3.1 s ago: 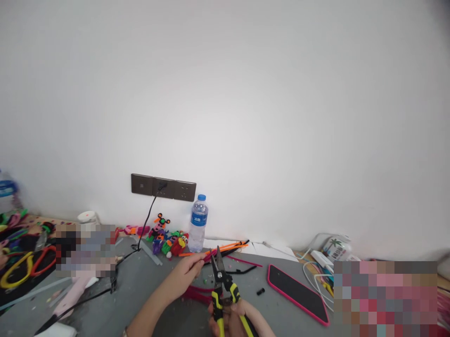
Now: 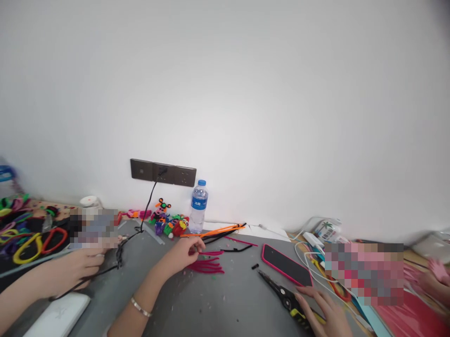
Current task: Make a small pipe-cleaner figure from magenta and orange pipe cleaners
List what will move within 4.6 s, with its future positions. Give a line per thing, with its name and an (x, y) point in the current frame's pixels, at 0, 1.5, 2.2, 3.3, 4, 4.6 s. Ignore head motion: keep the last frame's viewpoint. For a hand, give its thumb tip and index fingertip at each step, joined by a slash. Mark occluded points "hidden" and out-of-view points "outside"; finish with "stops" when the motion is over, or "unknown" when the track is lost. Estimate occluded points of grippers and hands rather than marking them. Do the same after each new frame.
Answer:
yellow and black shears: (290, 301) (279, 274) stops
magenta pipe cleaner piece: (209, 253) (217, 243) (212, 238) (216, 242) (214, 234) (210, 249)
left hand: (196, 255)/(204, 252) (214, 254)/(208, 262) (213, 243)/(205, 250) (205, 237)/(204, 237) (207, 238)/(202, 240) (212, 254)/(209, 262)
right hand: (297, 298)/(296, 294) (226, 227)/(220, 236) (212, 236)/(213, 238) (207, 239)/(211, 242) (211, 237)/(209, 236) (209, 249)/(209, 251)

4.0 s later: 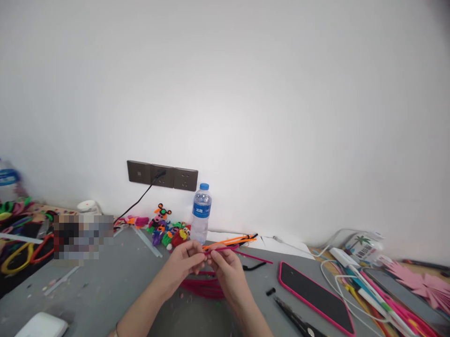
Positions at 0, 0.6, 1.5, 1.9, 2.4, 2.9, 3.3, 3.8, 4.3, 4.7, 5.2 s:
magenta pipe cleaner piece: (217, 249) (211, 267) (210, 259) (207, 256) (209, 255) (210, 273) (207, 273) (205, 264) (205, 258) (203, 251) (207, 251)
left hand: (208, 253)/(201, 256) (214, 275)/(210, 284) (207, 251)/(196, 260) (204, 244)/(198, 258) (205, 252)/(204, 256) (209, 279)/(206, 285) (211, 281)/(204, 283) (208, 261)/(203, 265) (206, 250)/(199, 257) (204, 246)/(199, 250) (204, 246)/(202, 248)
right hand: (212, 252)/(210, 250) (209, 268)/(210, 270) (209, 258)/(208, 260) (205, 257)/(201, 251) (209, 254)/(206, 255) (210, 270)/(212, 275) (211, 263)/(210, 264) (211, 259)/(214, 262) (212, 256)/(210, 257) (210, 256)/(207, 262) (211, 255)/(209, 256)

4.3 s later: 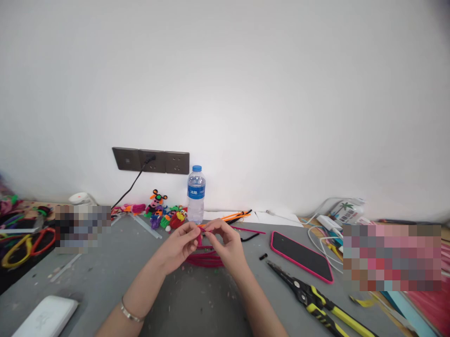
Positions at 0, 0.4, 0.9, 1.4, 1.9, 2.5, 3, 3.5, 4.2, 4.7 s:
magenta pipe cleaner piece: (200, 235) (199, 229) (202, 229) (205, 230) (205, 229) (202, 231) (186, 222) (180, 218) (187, 220) (199, 227)
magenta pipe cleaner piece: hidden hidden hidden hidden hidden hidden (195, 257) (200, 244) (201, 227) (204, 227)
left hand: (202, 228)/(196, 235) (199, 225)/(195, 229) (199, 225)/(197, 227) (202, 232)/(201, 235) (203, 233)/(202, 234) (205, 232)/(203, 231) (194, 221)/(190, 224) (182, 219)/(178, 219) (194, 224)/(193, 218) (204, 230)/(202, 225)
right hand: (207, 232)/(206, 233) (205, 233)/(203, 238) (207, 232)/(205, 233) (211, 228)/(210, 233) (212, 228)/(212, 234) (207, 231)/(207, 237) (206, 256)/(203, 259) (216, 249)/(207, 246) (208, 230)/(211, 237) (206, 231)/(205, 233)

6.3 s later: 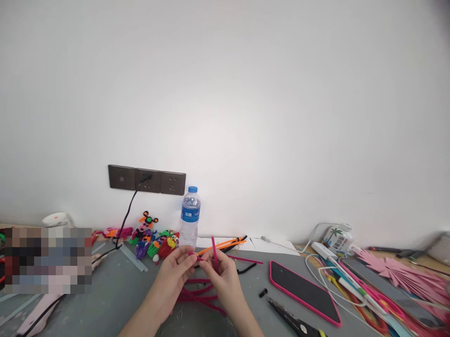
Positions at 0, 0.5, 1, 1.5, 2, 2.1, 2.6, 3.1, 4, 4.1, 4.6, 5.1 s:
magenta pipe cleaner piece: (196, 257) (194, 254) (194, 256) (193, 260) (190, 259) (191, 260) (192, 261) (191, 262) (206, 322) stops
magenta pipe cleaner piece: (214, 252) (200, 258) (198, 261) (198, 263) (195, 265) (195, 265) (196, 266) (202, 255) (198, 257) (196, 256) (212, 258) (216, 253)
left hand: (196, 254)/(191, 249) (196, 255)/(192, 249) (194, 254)/(194, 247) (191, 251)/(191, 251) (192, 252)/(192, 251) (193, 253)/(193, 252) (194, 253)/(194, 252) (195, 254)/(192, 250) (201, 258)/(194, 270) (196, 253)/(189, 266) (203, 271)/(189, 277) (205, 269)/(201, 274)
right hand: (202, 259)/(204, 265) (201, 257)/(196, 267) (199, 261)/(196, 277) (199, 264)/(197, 262) (200, 268)/(197, 271) (200, 268)/(197, 272) (199, 268)/(198, 273) (207, 261)/(207, 265) (200, 269)/(203, 268) (206, 262)/(200, 264) (215, 252)/(207, 259) (219, 247)/(212, 249)

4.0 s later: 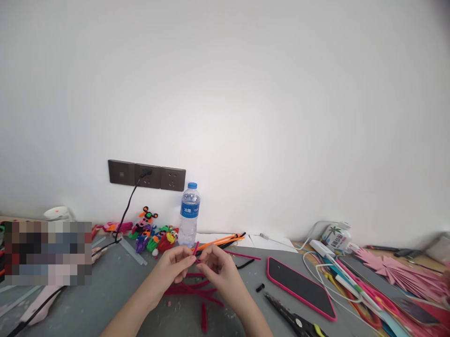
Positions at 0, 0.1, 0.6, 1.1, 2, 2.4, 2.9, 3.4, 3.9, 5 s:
magenta pipe cleaner piece: (195, 252) (194, 251) (210, 253) (213, 249) (211, 247) (211, 250) (213, 251) (212, 250) (208, 259) (203, 265)
left hand: (199, 253)/(192, 264) (194, 248)/(187, 261) (200, 265)/(187, 271) (202, 264)/(199, 268) (193, 252)/(193, 250) (192, 250)/(192, 251) (196, 253)/(195, 256) (196, 251)/(195, 253) (191, 243)/(191, 253) (198, 252)/(197, 259)
right hand: (197, 263)/(201, 262) (204, 257)/(198, 259) (212, 247)/(205, 254) (217, 243)/(210, 244) (214, 245)/(207, 246) (208, 250)/(206, 248) (206, 250)/(206, 250) (205, 250)/(203, 253) (200, 255)/(201, 261) (203, 263)/(195, 268)

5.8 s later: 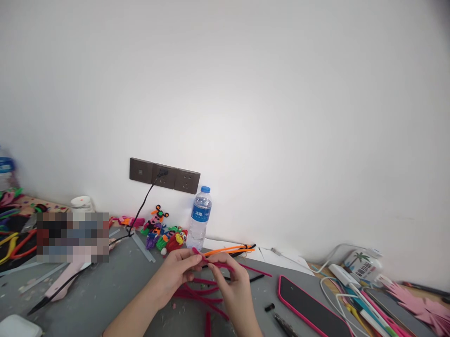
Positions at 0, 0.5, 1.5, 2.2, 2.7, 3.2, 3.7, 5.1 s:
magenta pipe cleaner piece: (200, 257) (210, 281) (214, 262) (213, 261) (209, 259) (207, 258) (205, 255) (208, 264)
left hand: (204, 254)/(205, 261) (210, 302)/(211, 308) (207, 263)/(206, 266) (208, 257)/(204, 260) (207, 254)/(206, 260) (205, 252)/(204, 261) (204, 252)/(200, 258) (211, 265)/(208, 276)
right hand: (211, 263)/(208, 264) (208, 292)/(203, 284) (212, 262)/(212, 262) (213, 258)/(211, 261) (213, 262)/(209, 266) (209, 263)/(206, 268) (212, 263)/(209, 266) (217, 263)/(215, 264)

